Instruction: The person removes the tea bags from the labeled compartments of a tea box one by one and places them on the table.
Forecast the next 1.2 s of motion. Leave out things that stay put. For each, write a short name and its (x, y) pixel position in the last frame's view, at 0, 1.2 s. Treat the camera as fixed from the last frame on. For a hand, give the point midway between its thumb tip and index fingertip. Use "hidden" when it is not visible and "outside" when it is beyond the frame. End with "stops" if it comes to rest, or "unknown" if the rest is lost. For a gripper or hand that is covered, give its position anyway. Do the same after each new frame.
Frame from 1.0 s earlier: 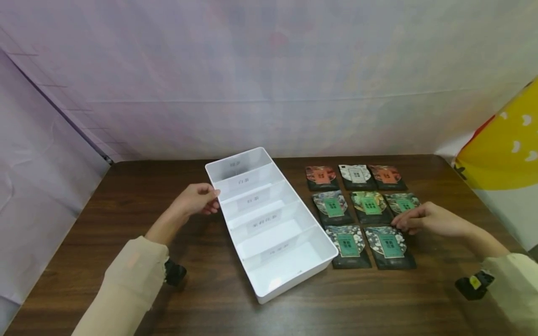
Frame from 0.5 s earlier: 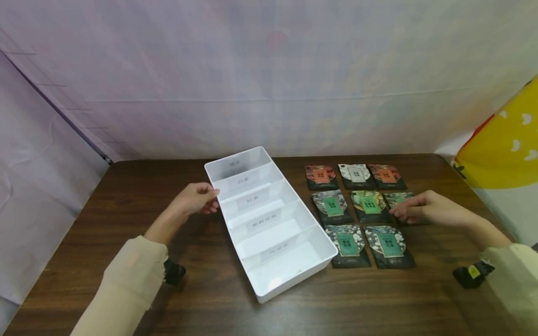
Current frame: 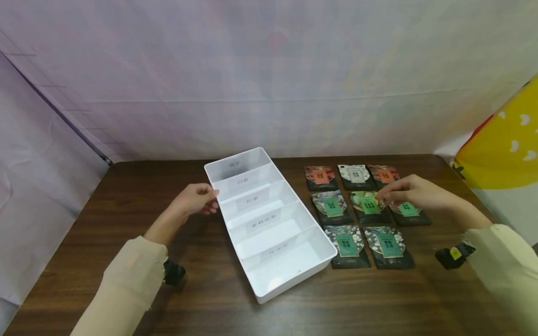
right hand: (384, 194) (330, 171)

